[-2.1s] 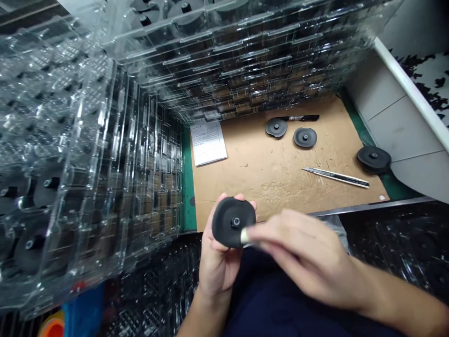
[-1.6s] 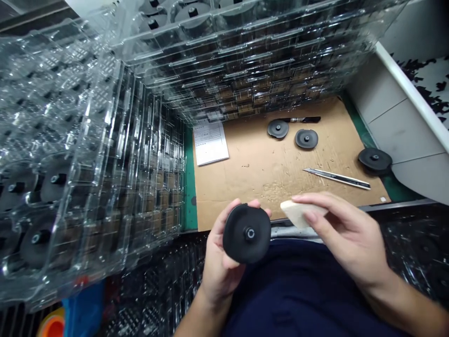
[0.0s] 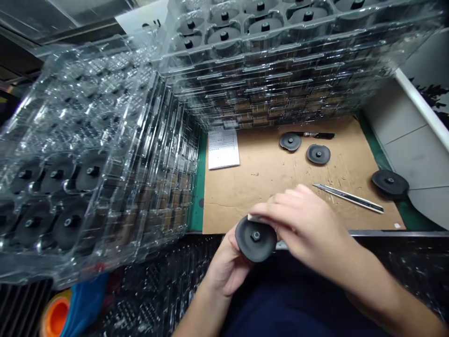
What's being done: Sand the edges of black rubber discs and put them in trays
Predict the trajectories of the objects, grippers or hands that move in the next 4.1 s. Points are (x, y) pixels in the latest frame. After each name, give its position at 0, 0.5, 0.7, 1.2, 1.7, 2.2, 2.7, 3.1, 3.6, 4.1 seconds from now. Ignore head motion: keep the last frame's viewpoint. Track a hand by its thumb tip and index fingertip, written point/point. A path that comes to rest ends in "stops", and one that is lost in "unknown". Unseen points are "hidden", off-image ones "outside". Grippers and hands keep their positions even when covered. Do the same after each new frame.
black rubber disc: (255, 238) (242, 218) (245, 216) (237, 221) (234, 217) (249, 213) (239, 215) (229, 240) (240, 236) (240, 242)
cream wedge-shaped sanding sponge: (254, 218) (264, 212) (240, 195) (202, 233) (260, 196) (271, 193) (262, 198) (262, 202) (251, 221) (257, 229)
left hand: (239, 230)/(256, 224) (224, 218)/(243, 203) (229, 218)/(243, 199) (238, 226)/(234, 199) (213, 225)/(233, 197) (231, 220)/(248, 192) (240, 233)/(234, 196) (231, 274)/(219, 216) (222, 254)/(233, 211) (228, 268)/(231, 218)
right hand: (257, 221)/(241, 220) (277, 206)/(271, 204) (265, 201)/(255, 189) (243, 241)/(224, 233) (279, 196)/(271, 188) (296, 204)/(292, 191) (263, 208)/(263, 187) (262, 207)/(259, 188) (269, 231)/(255, 221) (267, 247)/(248, 241)

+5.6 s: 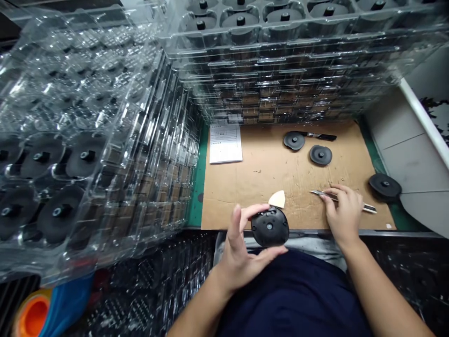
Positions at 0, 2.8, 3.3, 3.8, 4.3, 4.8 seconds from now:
cream wedge-shaped sanding sponge: (278, 198) (278, 198) (278, 198) (278, 198) (273, 204) (306, 212)
silver utility knife: (344, 200) (333, 192) stops
black rubber disc: hidden outside (322, 206) (263, 216) (239, 200) (256, 205)
left hand: (280, 250)/(237, 209) outside (301, 213)/(343, 195) (269, 238)/(248, 201) (225, 204)/(231, 189) (243, 205)/(256, 191)
right hand: (324, 194)/(326, 192) (321, 198)/(312, 201) (342, 197)/(317, 211) (277, 211)/(257, 236) (274, 209)/(266, 197) (311, 206)/(299, 203)

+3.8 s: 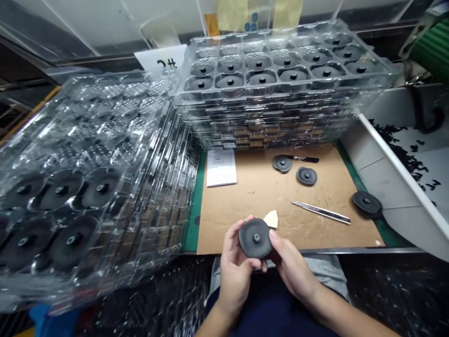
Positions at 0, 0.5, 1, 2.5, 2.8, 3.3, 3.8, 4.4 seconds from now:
cream wedge-shaped sanding sponge: (271, 219) (268, 225) (298, 232) (274, 256) (286, 223) (287, 234) (270, 230) (267, 215)
black rubber disc: (255, 238) (233, 223) (249, 227) (291, 288) (263, 243) (248, 223) (248, 228) (251, 227)
left hand: (260, 259)/(241, 223) (220, 227)/(227, 211) (236, 228)/(249, 213) (288, 265)/(300, 257) (249, 241)/(261, 220) (236, 223)/(240, 208) (246, 240)/(237, 213) (245, 234)/(242, 211)
right hand: (268, 232)/(251, 258) (268, 230)/(260, 218) (301, 226)/(291, 223) (294, 264)/(284, 281) (288, 230)/(285, 222) (288, 242)/(282, 226) (265, 250)/(255, 235) (271, 232)/(260, 222)

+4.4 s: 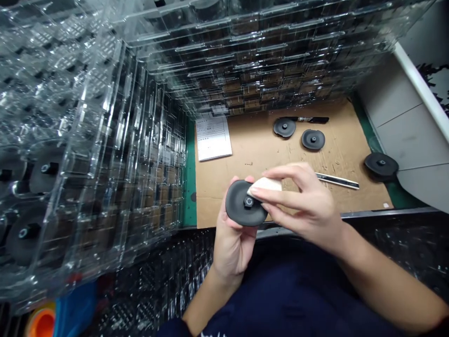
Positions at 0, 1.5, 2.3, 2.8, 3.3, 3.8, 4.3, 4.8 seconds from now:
cream wedge-shaped sanding sponge: (265, 187) (271, 196) (265, 181) (279, 208) (240, 180) (270, 214) (279, 203) (285, 196)
black rubber disc: (246, 202) (244, 196) (240, 192) (244, 190) (253, 201) (257, 203) (263, 227) (260, 205)
left hand: (238, 211)/(234, 184) (258, 218)/(222, 185) (236, 205)/(225, 177) (231, 192)/(239, 177) (254, 201)/(250, 181) (256, 206)/(255, 184) (259, 206)/(265, 194) (236, 202)/(260, 188)
right hand: (270, 206)/(257, 196) (272, 225)/(261, 207) (271, 196)/(264, 182) (280, 202)/(274, 199) (254, 193)/(242, 194) (270, 207)/(258, 206) (264, 196)/(248, 196) (280, 202)/(278, 190)

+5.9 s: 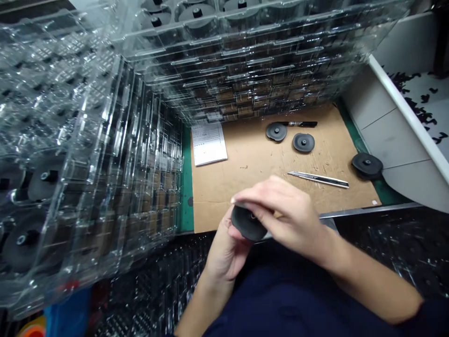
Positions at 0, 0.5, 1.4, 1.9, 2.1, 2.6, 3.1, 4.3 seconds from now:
cream wedge-shaped sanding sponge: (286, 203) (277, 216) (246, 252) (242, 190) (252, 191) (264, 191) (249, 194) (258, 196)
black rubber disc: (249, 220) (239, 220) (240, 228) (250, 221) (248, 219) (244, 213) (242, 207) (238, 224)
left hand: (234, 227)/(247, 201) (238, 247)/(232, 195) (244, 239)/(229, 199) (241, 244)/(241, 192) unknown
right hand: (259, 211)/(242, 204) (279, 218)/(265, 204) (256, 260)/(233, 253) (255, 214)/(243, 204) (238, 211)/(225, 209) (268, 190)/(259, 188) (266, 205)/(245, 202) (285, 200)/(272, 197)

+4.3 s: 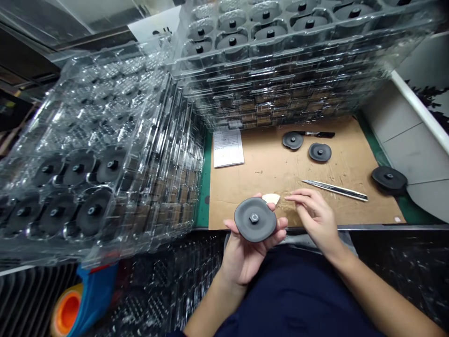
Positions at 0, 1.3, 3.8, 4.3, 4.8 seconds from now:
black rubber disc: (255, 219) (283, 229) hidden hidden hidden
black rubber disc: hidden hidden hidden outside (355, 90)
left hand: (230, 216)/(259, 200) (299, 259)/(259, 186) unknown
right hand: (298, 204)/(286, 200) (297, 239)/(304, 239) outside outside (346, 117)/(369, 67)

